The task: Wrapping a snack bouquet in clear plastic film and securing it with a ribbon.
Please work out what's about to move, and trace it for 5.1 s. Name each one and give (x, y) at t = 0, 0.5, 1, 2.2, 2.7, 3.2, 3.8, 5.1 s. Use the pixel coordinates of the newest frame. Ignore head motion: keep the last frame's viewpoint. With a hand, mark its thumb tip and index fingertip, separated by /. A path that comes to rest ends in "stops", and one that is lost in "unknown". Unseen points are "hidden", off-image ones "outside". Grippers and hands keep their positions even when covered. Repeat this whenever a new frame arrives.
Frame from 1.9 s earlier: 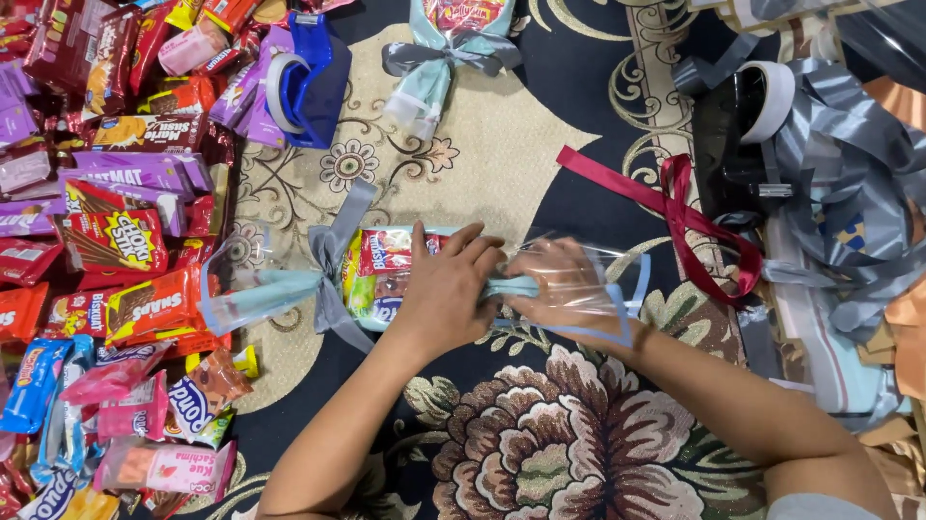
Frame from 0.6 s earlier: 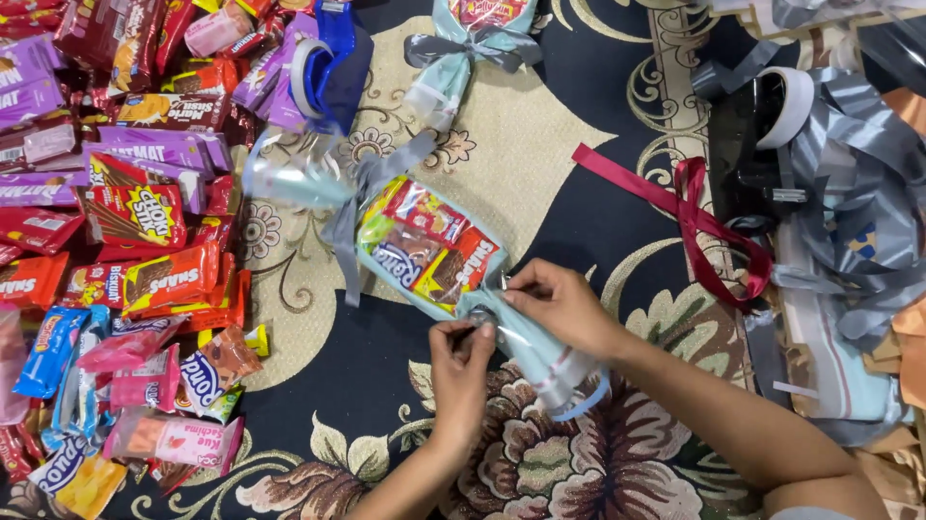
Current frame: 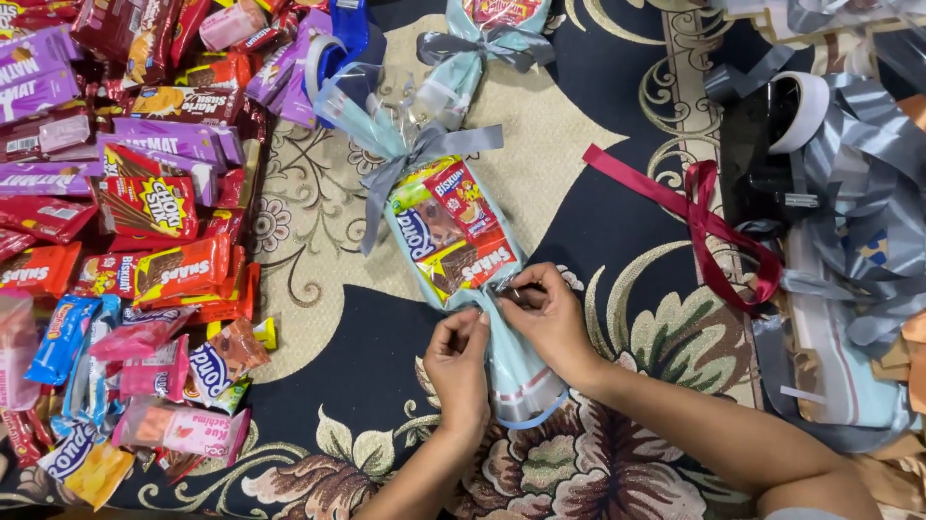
snack bouquet in light blue wrap and clear film: (451, 231) (451, 231) (452, 236) (538, 328) (534, 328) (530, 324) stops
left hand: (483, 320)/(475, 313) (478, 323)/(486, 313) (536, 300)/(546, 255) (524, 244)/(525, 242) (526, 242)/(526, 228) (529, 240)/(529, 224) (518, 246)/(518, 240) (516, 239)/(517, 231)
right hand: (500, 305)/(516, 286) (533, 308)/(514, 281) (540, 298)/(543, 259) (544, 227)/(537, 189) (541, 219)/(561, 196) (553, 240)/(548, 235) (540, 247)/(550, 241) (518, 246)/(535, 248)

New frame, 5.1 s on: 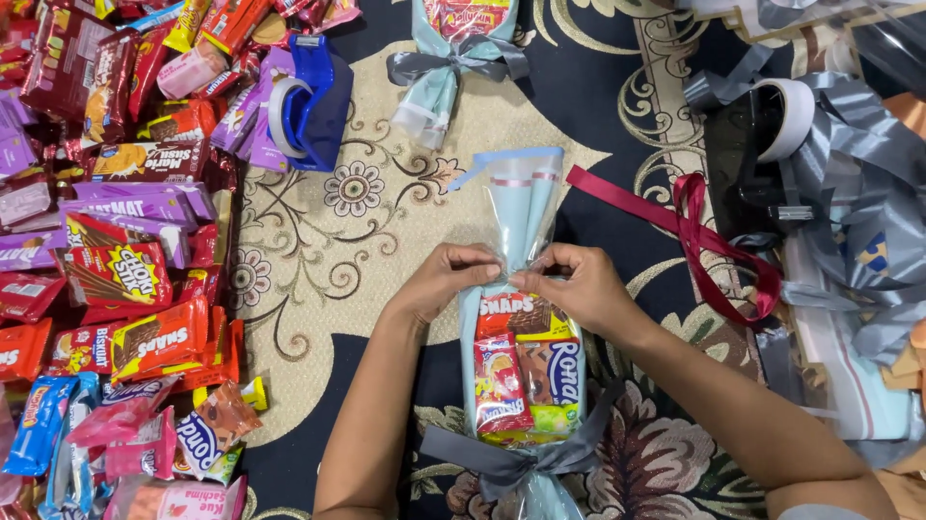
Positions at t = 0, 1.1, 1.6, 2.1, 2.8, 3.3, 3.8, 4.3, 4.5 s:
grey satin ribbon: hidden hidden hidden (810, 270) (910, 244) (893, 128) (740, 107) (469, 289) (485, 278)
right hand: (507, 287)/(526, 286) (516, 283)/(528, 260) (522, 276)/(528, 265) (812, 248)/(820, 244) outside outside (695, 12)/(717, 42) (522, 283)/(519, 282) (556, 274)/(530, 271)

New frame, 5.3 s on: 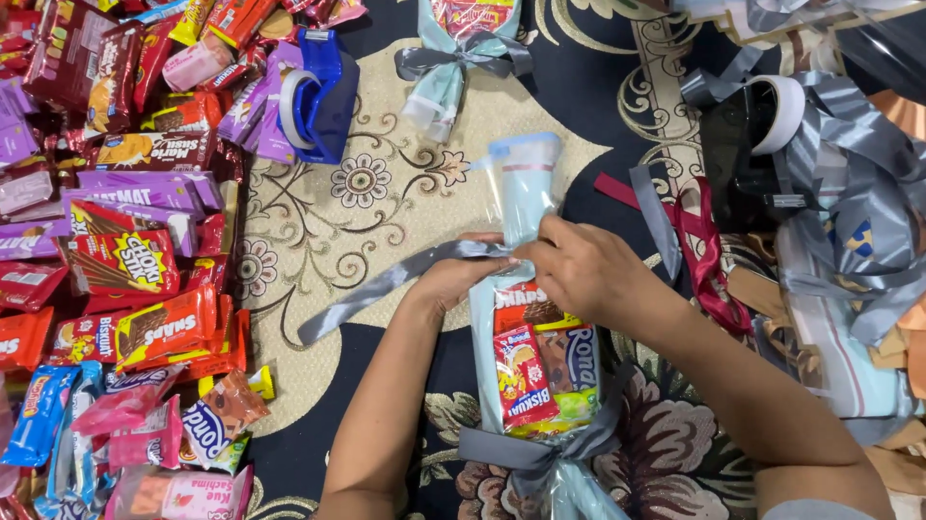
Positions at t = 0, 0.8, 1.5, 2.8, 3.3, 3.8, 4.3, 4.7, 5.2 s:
snack bouquet in light blue wrap and clear film: (540, 354) (540, 359) (541, 367) (557, 381) (547, 377) (556, 375) (566, 376) (562, 374) (560, 369)
grey satin ribbon: (489, 251) (516, 261) (481, 255) (487, 254) (464, 253) (491, 249) (503, 249) (531, 287) (538, 289)
left hand: (518, 274)/(517, 252) (510, 258)/(515, 249) (521, 262)/(527, 258) (530, 284)/(524, 273) (525, 280)/(530, 250) (541, 272)/(538, 257) (545, 278)/(534, 258) (516, 287)/(526, 287) (486, 291)/(481, 298)
right hand: (537, 261)/(526, 258) (587, 273)/(574, 268) (562, 251)/(571, 255) (513, 181)/(499, 184) (527, 210)/(555, 210) (480, 181)/(475, 168) (563, 342)/(555, 343) (620, 287)/(620, 289) (668, 251)/(669, 243)

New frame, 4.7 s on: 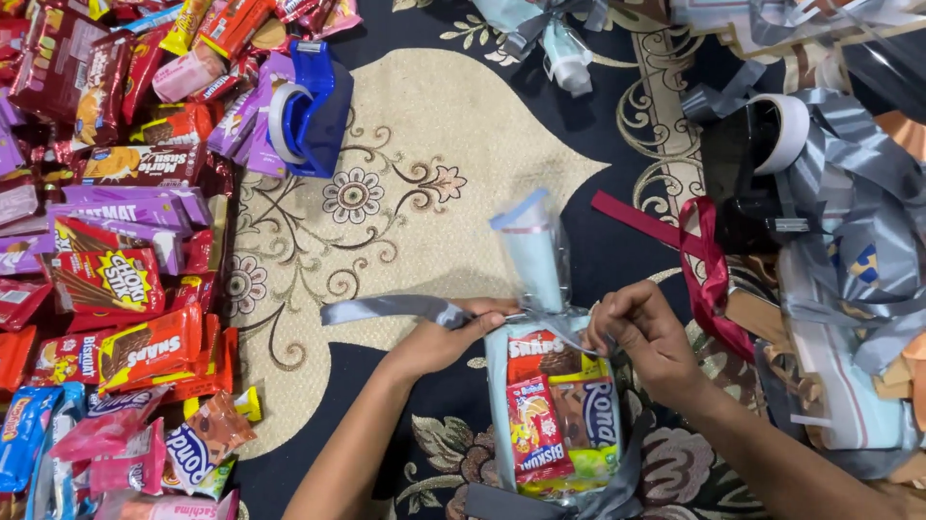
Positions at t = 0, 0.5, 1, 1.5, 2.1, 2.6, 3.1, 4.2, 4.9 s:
snack bouquet in light blue wrap and clear film: (556, 404) (554, 398) (546, 395) (552, 398) (514, 434) (542, 415) (537, 422) (529, 425) (515, 426)
grey satin ribbon: (524, 313) (533, 312) (523, 306) (507, 307) (524, 307) (514, 385) (489, 325) (471, 314) (455, 325)
left hand: (508, 313)/(520, 311) (479, 314)/(474, 321) (455, 290)/(467, 309) (452, 293)/(471, 309) (554, 300)/(545, 300) (475, 380)/(489, 374) (464, 309)/(485, 313) (490, 327)/(479, 309) (417, 322)/(446, 314)
right hand: (616, 315)/(615, 318) (666, 278)/(667, 271) (637, 270)/(630, 259) (545, 324)/(534, 314) (503, 351)/(486, 334) (546, 311)/(550, 300) (572, 332)/(531, 353) (530, 275)/(524, 280) (482, 330)/(476, 306)

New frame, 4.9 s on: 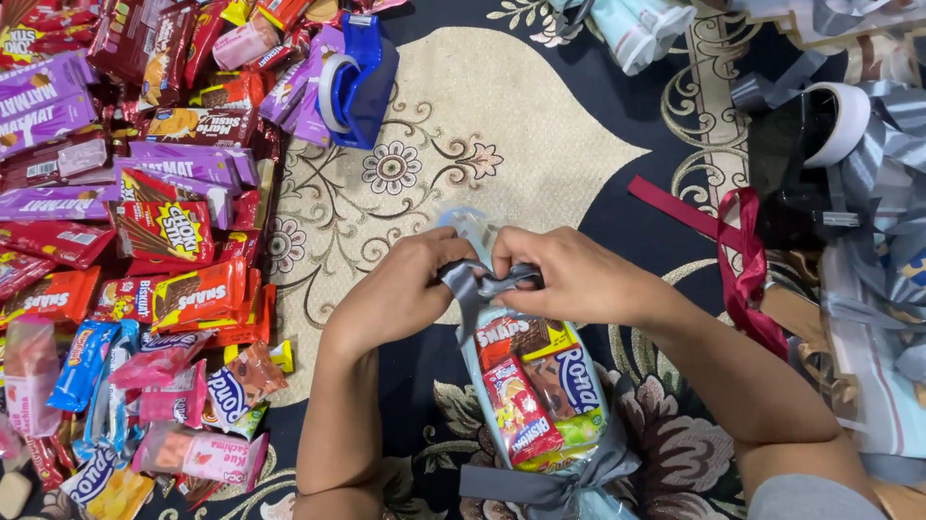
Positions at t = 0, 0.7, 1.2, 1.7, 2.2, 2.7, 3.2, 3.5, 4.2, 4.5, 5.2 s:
snack bouquet in light blue wrap and clear film: (535, 387) (544, 382) (541, 377) (551, 380) (527, 371) (538, 370) (539, 370) (533, 368) (529, 350) (530, 352) (514, 337)
grey satin ribbon: (485, 283) (520, 293) (516, 283) (516, 283) (516, 283) (516, 283) (516, 283) (516, 283) (516, 283) (510, 272) (500, 266)
left hand: (447, 281)/(476, 276) (420, 301)/(446, 302) (366, 322)/(366, 246) (458, 264)/(446, 222) (454, 230)/(447, 241) (481, 220)/(458, 227) (480, 208)/(464, 211) (476, 216)/(464, 197) (452, 191)/(427, 171) (485, 265)/(485, 263) (465, 253)/(467, 257)
right hand: (509, 295)/(505, 272) (627, 261)/(641, 277) (602, 253)/(594, 214) (477, 217)/(476, 182) (543, 165)/(574, 191) (521, 188)/(524, 155) (527, 196)/(559, 198) (528, 200)/(564, 208) (519, 197)/(555, 136) (563, 251)/(561, 240) (576, 245)/(570, 238)

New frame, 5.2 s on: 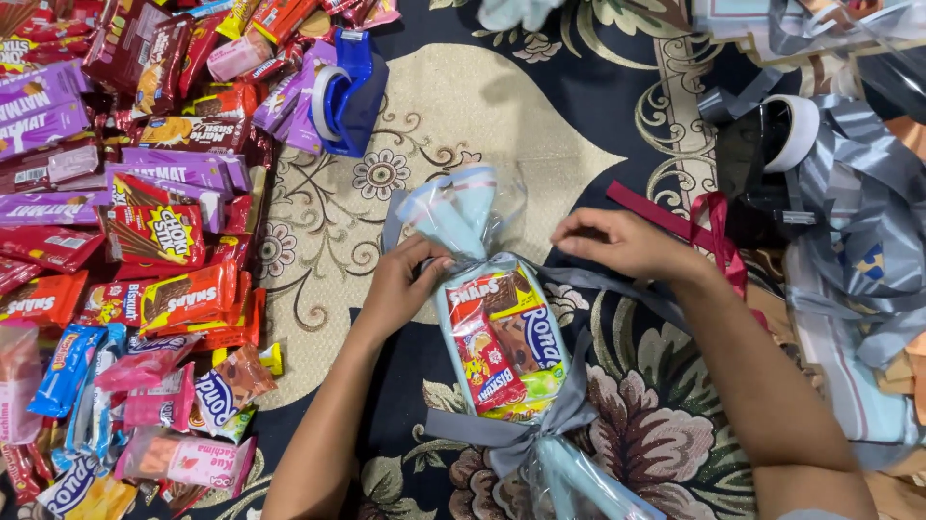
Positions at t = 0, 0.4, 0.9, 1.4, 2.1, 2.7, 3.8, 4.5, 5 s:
left hand: (452, 258)/(454, 262) (466, 265)/(473, 267) (452, 268)/(453, 277) (480, 242)/(488, 248) (484, 246)/(490, 250) (498, 258)/(495, 255) (494, 257)/(489, 262) (495, 261)/(489, 256) (482, 250)/(496, 245)
right hand: (558, 250)/(552, 244) (543, 286)/(541, 267) (558, 267)/(563, 270) (505, 265)/(514, 261) (513, 239)/(518, 243) (511, 238)/(512, 235) (511, 236)/(502, 223) (508, 256)/(504, 256) (505, 259)/(494, 256)

